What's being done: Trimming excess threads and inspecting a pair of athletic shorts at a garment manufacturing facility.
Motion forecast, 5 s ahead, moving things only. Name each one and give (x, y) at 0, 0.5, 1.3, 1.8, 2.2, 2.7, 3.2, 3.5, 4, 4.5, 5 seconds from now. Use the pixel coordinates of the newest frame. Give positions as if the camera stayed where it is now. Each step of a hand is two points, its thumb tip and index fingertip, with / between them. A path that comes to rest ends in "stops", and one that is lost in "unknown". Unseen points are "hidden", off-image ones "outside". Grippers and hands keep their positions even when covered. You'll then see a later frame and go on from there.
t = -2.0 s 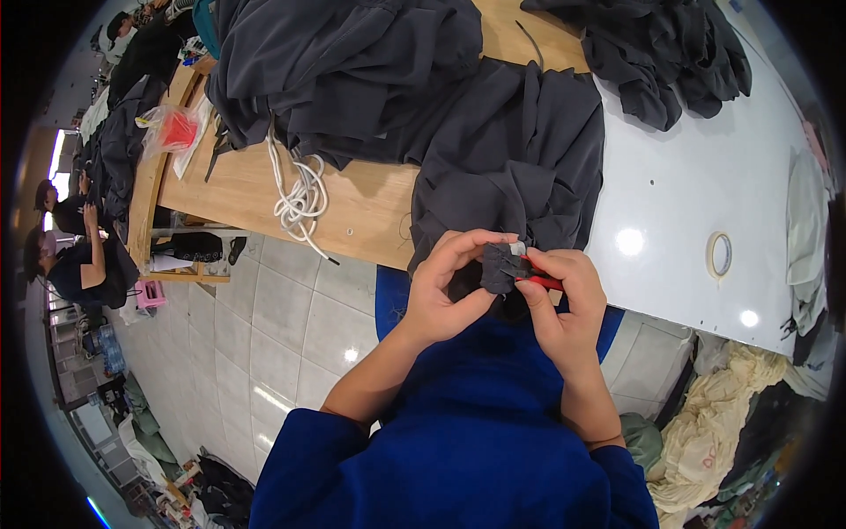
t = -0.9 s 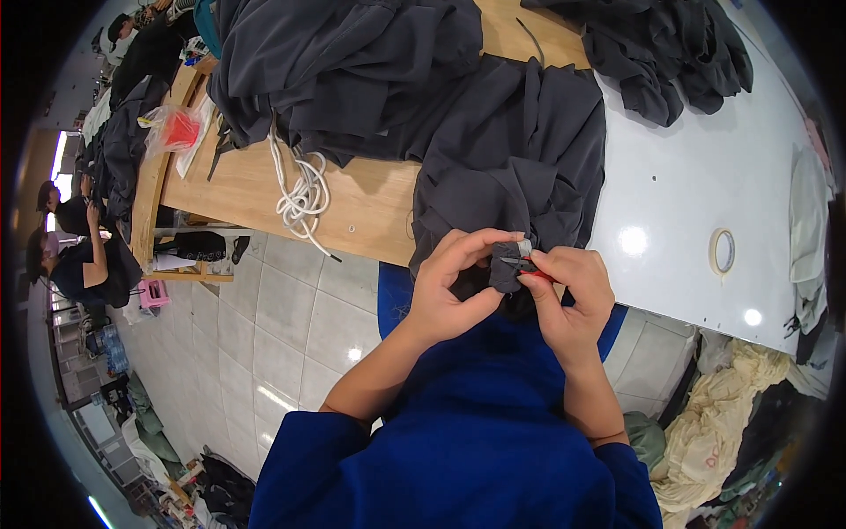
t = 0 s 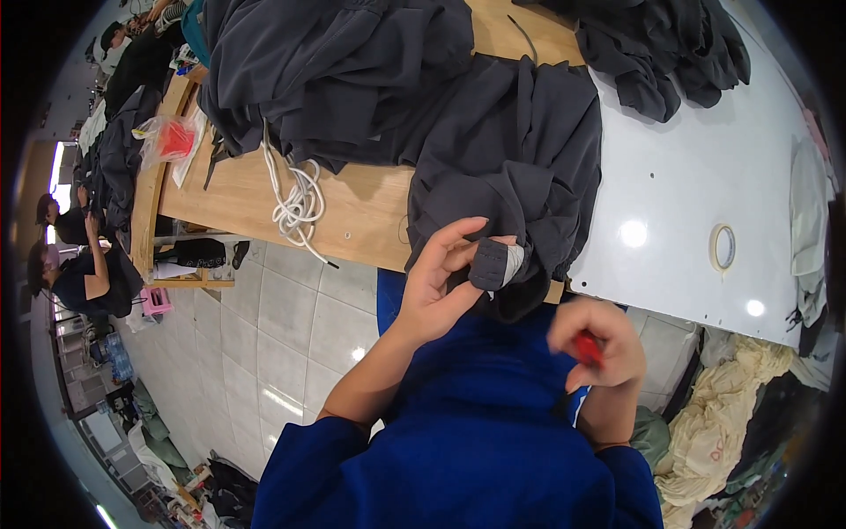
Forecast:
red thread snips: (588, 349) (544, 279) (549, 273) (626, 268) (564, 257) (540, 263) (528, 260) (545, 245) (561, 244) (567, 252) (575, 267)
dark gray athletic shorts: (489, 231) (491, 231) (491, 229) (496, 235) (494, 232) (489, 234) (472, 236) (455, 237) (463, 233) (242, 240) (242, 181)
left hand: (485, 283)/(479, 221) (489, 285)/(470, 212) (492, 289)/(474, 215) (468, 273)/(443, 200) (463, 270)/(440, 201) (469, 285)/(452, 220) (384, 273)/(388, 242) (361, 258)/(349, 224) (399, 248)/(376, 205) (129, 299)/(131, 251) (249, 196)/(214, 208)
right hand: (562, 355)/(559, 340) (523, 283)/(538, 259) (522, 274)/(540, 251) (602, 239)/(593, 239) (568, 266)/(568, 237) (541, 269)/(536, 245) (502, 259)/(513, 218) (515, 246)/(531, 225) (531, 261)/(548, 256) (569, 231)/(566, 245) (578, 242)/(572, 254)

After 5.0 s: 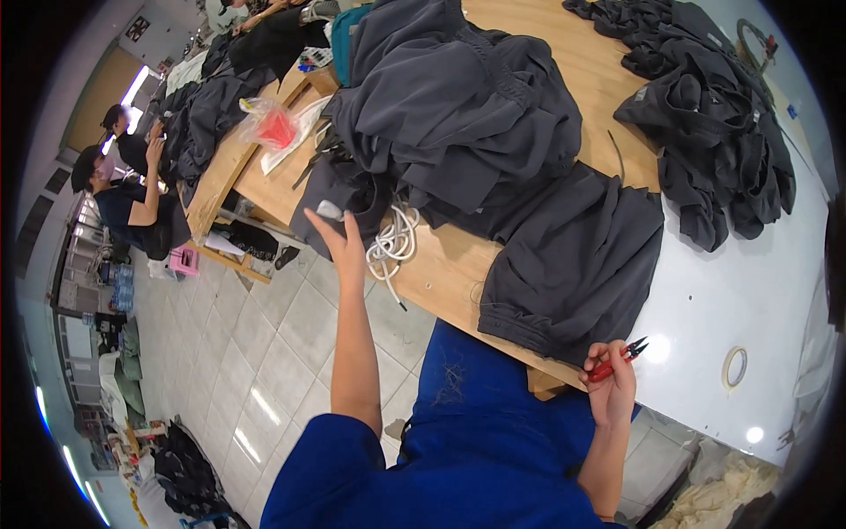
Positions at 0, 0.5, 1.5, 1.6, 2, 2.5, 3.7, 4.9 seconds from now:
red thread snips: (612, 364) (638, 358) (622, 367) (621, 369) (611, 361) (543, 309) (564, 402) (615, 362)
left hand: (346, 212)/(306, 208) (437, 288)/(438, 275) (492, 313)/(511, 320) (497, 312)/(518, 320) (459, 304)/(471, 318) (482, 291)/(479, 288) (368, 266)/(362, 249) (542, 320)/(538, 309)
right hand: (620, 343)/(613, 352) (651, 347)/(639, 330) (606, 371)/(617, 345) (605, 373)/(615, 347) (593, 365)/(605, 332) (535, 310)/(541, 289) (553, 408)/(550, 377) (607, 369)/(613, 341)

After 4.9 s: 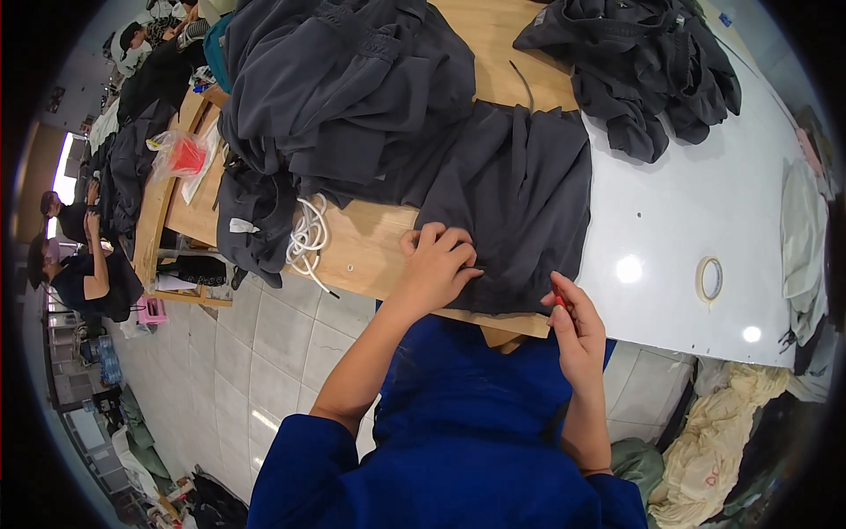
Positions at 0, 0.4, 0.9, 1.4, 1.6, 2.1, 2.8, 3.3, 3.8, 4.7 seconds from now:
red thread snips: (562, 302) (518, 289) (514, 286) (541, 296) (560, 296) (559, 306) (500, 293) (504, 290) (583, 308) (548, 328)
dark gray athletic shorts: (510, 209) (509, 214) (508, 218) (503, 219) (499, 223) (504, 225) (506, 225) (508, 227) (485, 220) (487, 219)
left hand: (475, 274)/(467, 263) (471, 271)/(458, 272) (472, 266)/(459, 269) (439, 255)/(433, 255) (373, 235)/(383, 234) (437, 257)/(441, 249) (449, 277)/(458, 269) (441, 269)/(449, 261) (370, 282)/(383, 281) (446, 291)/(460, 279)
right hand: (555, 311)/(553, 280) (520, 298)/(519, 274) (516, 293)/(518, 270) (526, 288)/(529, 266) (545, 293)/(553, 269) (546, 303)/(553, 279) (503, 296)/(498, 271) (509, 296)/(505, 273) (570, 306)/(582, 278) (536, 330)/(541, 300)

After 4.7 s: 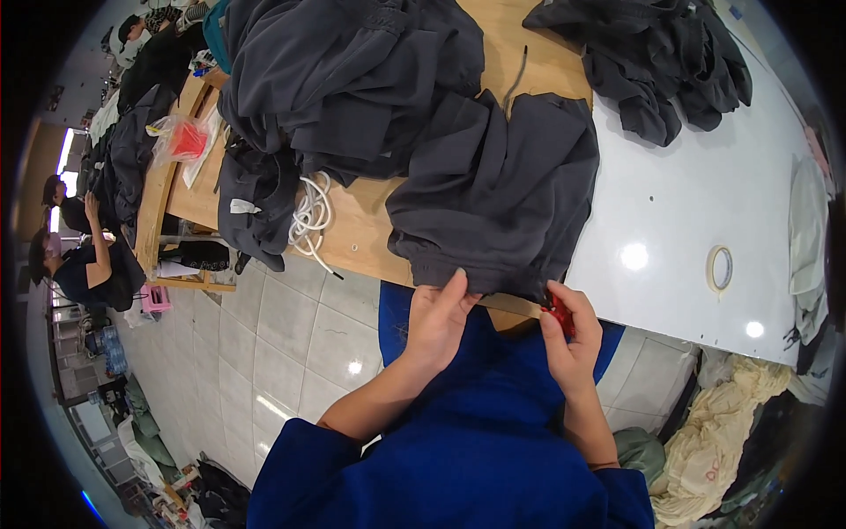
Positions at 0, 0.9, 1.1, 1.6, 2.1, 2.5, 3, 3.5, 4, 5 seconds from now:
red thread snips: (559, 312) (540, 312) (542, 316) (538, 313) (552, 316) (545, 312) (547, 312) (546, 315) (543, 316) (551, 321)
left hand: (454, 272)/(468, 260) (494, 302)/(496, 279) (497, 307)/(499, 278) (502, 307)/(506, 282) (490, 293)/(493, 272) (491, 294)/(498, 275) (492, 294)/(502, 276) (490, 291)/(497, 272) stops

